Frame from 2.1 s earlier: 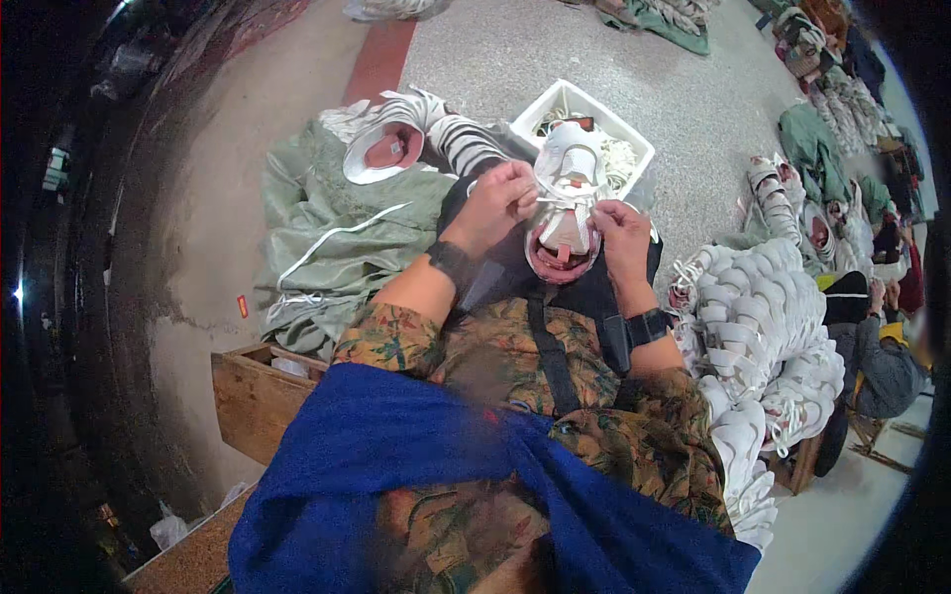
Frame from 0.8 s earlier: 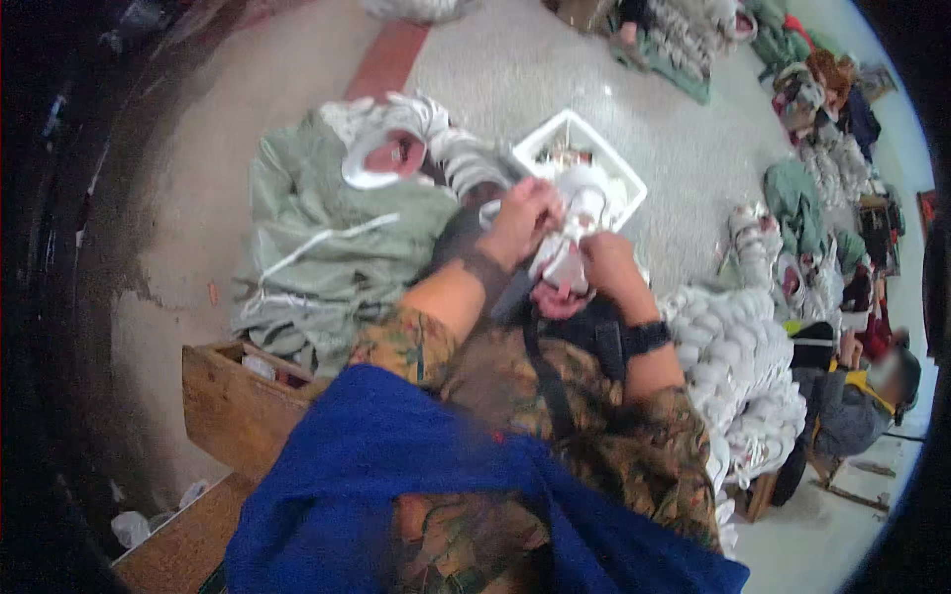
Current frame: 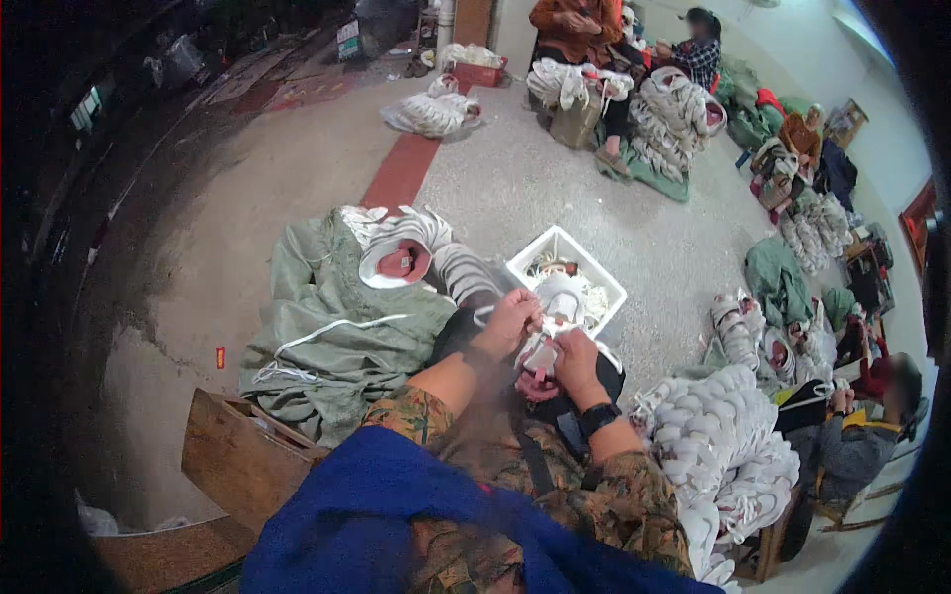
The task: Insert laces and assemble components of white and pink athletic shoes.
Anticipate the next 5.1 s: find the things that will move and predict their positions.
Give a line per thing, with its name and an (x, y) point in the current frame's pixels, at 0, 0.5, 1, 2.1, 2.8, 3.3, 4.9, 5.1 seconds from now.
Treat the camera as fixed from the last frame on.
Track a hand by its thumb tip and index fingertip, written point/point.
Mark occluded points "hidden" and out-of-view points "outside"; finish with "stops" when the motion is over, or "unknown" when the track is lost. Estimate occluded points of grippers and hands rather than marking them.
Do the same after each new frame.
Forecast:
left hand: (532, 302)/(530, 302) (539, 352)/(540, 344) (537, 347)/(547, 337) (529, 350)/(547, 336) (528, 353)/(550, 337) (528, 353)/(549, 339) (518, 321)/(517, 320) (542, 334)/(538, 328)
right hand: (553, 342)/(555, 343) (566, 343)/(568, 342) (556, 347)/(559, 340) (559, 344)/(562, 342) (564, 338)/(568, 338) (560, 346)/(566, 341) (555, 342)/(559, 335) (571, 335)/(568, 335)

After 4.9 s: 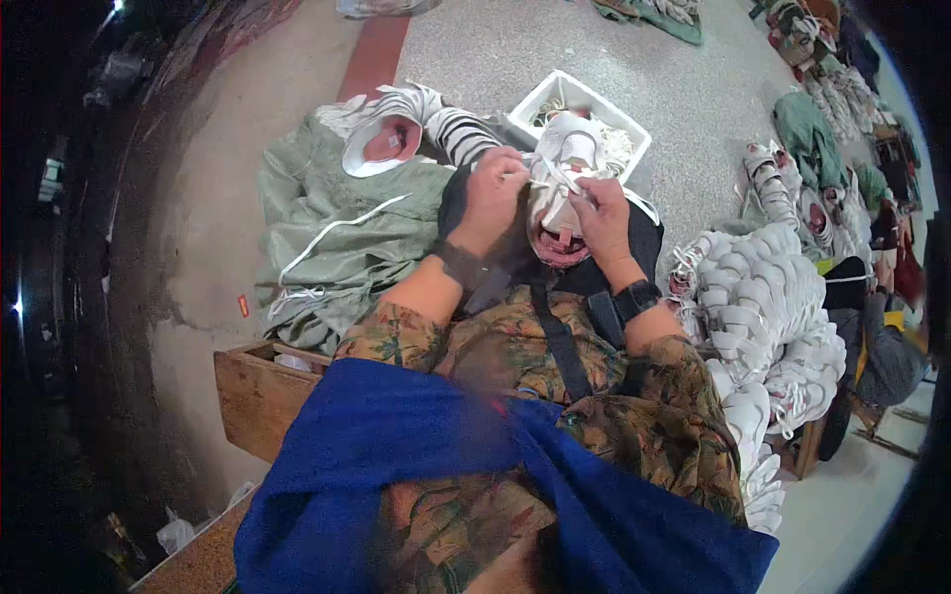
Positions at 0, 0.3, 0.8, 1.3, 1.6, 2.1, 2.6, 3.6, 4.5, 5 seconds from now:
white shoelace: (559, 178) (574, 179) (569, 184) (565, 193) (569, 190) (569, 184) (569, 187) stops
left hand: (530, 178)/(528, 177) (561, 191)/(554, 183) (528, 182)/(526, 185) (296, 185)/(295, 194) (447, 187)/(443, 167) (544, 194)/(532, 191) (555, 169)/(551, 181) (478, 180)/(474, 171) (547, 212)/(542, 211) (503, 210)/(497, 210)
right hand: (578, 198)/(582, 190) (596, 188)/(593, 189) (625, 183)/(617, 197) (739, 266)/(738, 270) (663, 224)/(671, 213) (597, 187)/(602, 184) (587, 186)/(593, 198) (691, 238)/(694, 236) (604, 194)/(607, 190) (616, 223)/(613, 218)

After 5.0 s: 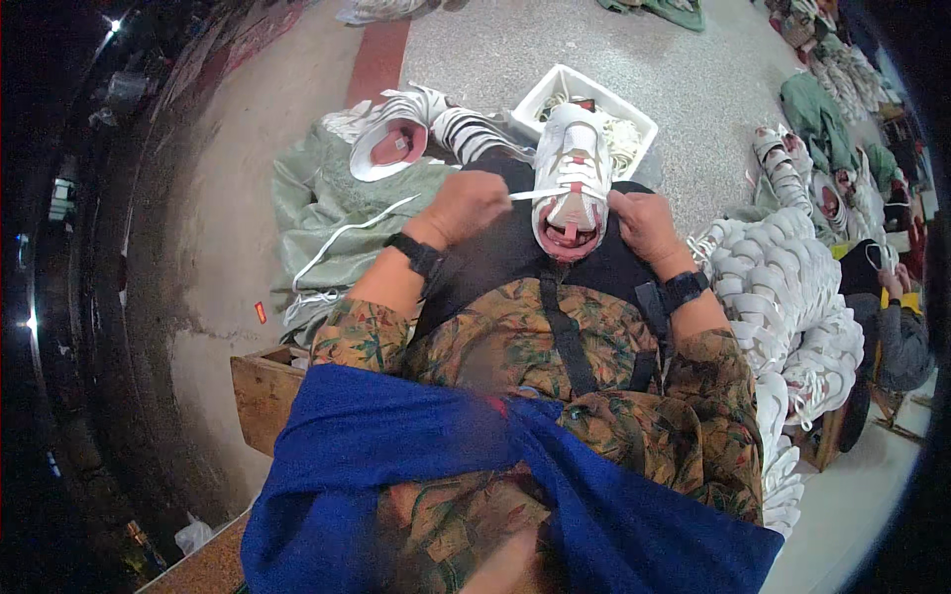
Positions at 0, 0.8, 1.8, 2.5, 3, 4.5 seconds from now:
white shoelace: (572, 186) (568, 183) (571, 171) (574, 170) (576, 168) (594, 184)
left hand: (504, 206)/(499, 206) (331, 252)/(330, 254) (543, 182)/(533, 191) (549, 186)/(538, 193) (554, 187)/(543, 189) (584, 215)/(576, 215)
right hand: (619, 211)/(616, 207) (770, 274)/(769, 271) (598, 192)/(610, 201) (594, 208)/(603, 204) (605, 206)/(606, 201) (647, 197)/(647, 200)

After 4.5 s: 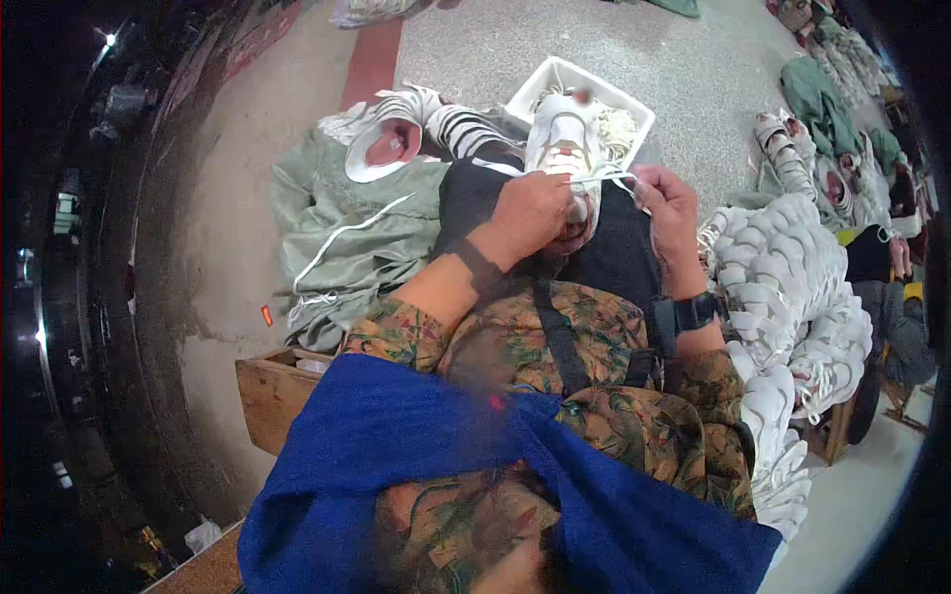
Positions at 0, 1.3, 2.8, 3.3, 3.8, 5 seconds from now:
white shoelace: (585, 175) (566, 184) (564, 182) (561, 180) (562, 170) (568, 165)
left hand: (575, 207)/(567, 207) (424, 223)/(428, 216) (516, 192)/(515, 194) (501, 182)/(498, 185) (535, 187)/(531, 194) (531, 194)/(526, 197)
right hand: (640, 186)/(640, 189) (670, 253)/(674, 244) (599, 195)/(607, 201) (589, 196)/(602, 200) (593, 205)/(602, 209) (547, 204)/(546, 199)

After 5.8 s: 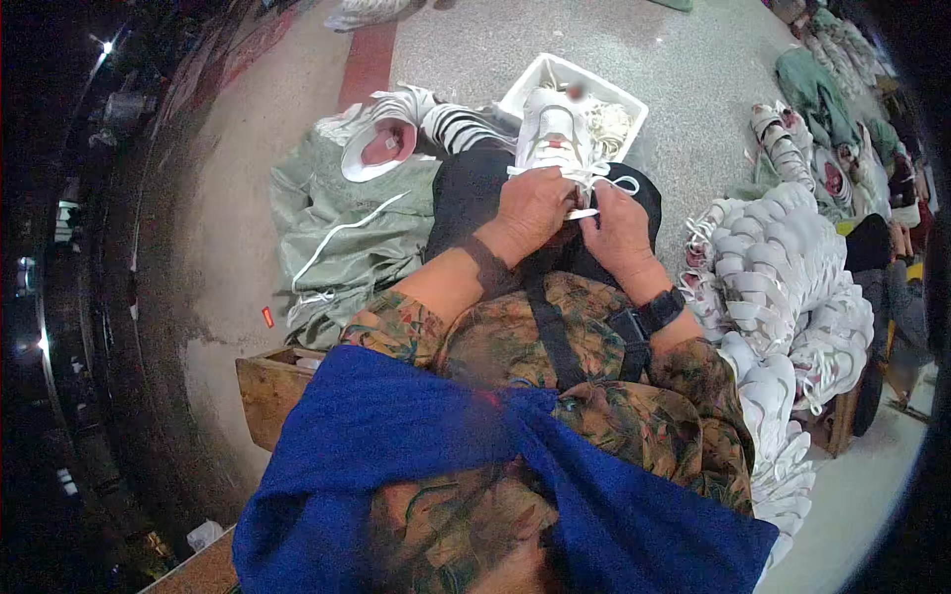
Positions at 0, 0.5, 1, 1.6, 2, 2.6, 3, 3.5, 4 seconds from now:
white and pink shoe upper: (556, 156) (550, 154) (551, 157) (610, 155) (639, 150) (599, 146) hidden hidden hidden
white shoelace: (572, 171) (570, 168) (558, 169) (626, 138) (668, 156) (623, 155) hidden hidden hidden
white and pink shoe upper: hidden hidden hidden (530, 163) (545, 156) (428, 110) (517, 134) (548, 145) (541, 144)
left hand: (569, 201)/(568, 198) (568, 201)/(562, 198) (517, 220)/(509, 217) (470, 150)/(475, 151) (556, 225)/(563, 212) (442, 139)/(432, 126) (514, 190)/(518, 169) (559, 216)/(559, 200) (574, 170)/(573, 153)
right hand: (590, 212)/(597, 200) (590, 206)/(586, 198) (550, 240)/(546, 234) (607, 208)/(618, 186) (620, 205)/(635, 194) (590, 217)/(592, 213) (569, 201)/(560, 195) (560, 159)/(571, 136) (565, 173)/(572, 159)

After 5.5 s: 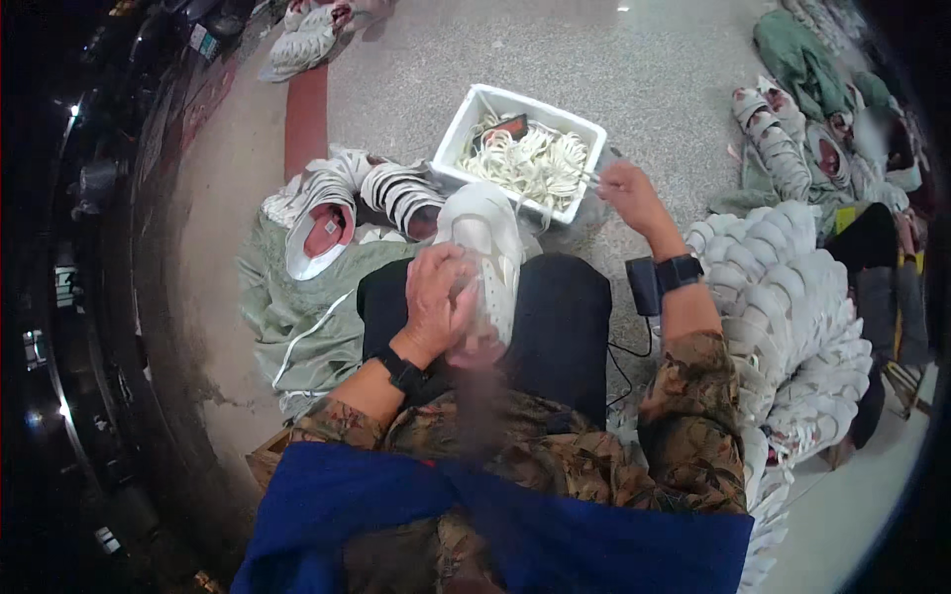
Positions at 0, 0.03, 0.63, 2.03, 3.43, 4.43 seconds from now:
white shoelace: (582, 177) (588, 174) hidden (392, 338) (391, 306) (400, 326)
left hand: (472, 286)/(469, 270) (474, 286)/(471, 269) (561, 460)/(597, 391) (288, 302)/(290, 309) (270, 301)/(271, 302) (300, 319)/(276, 300)

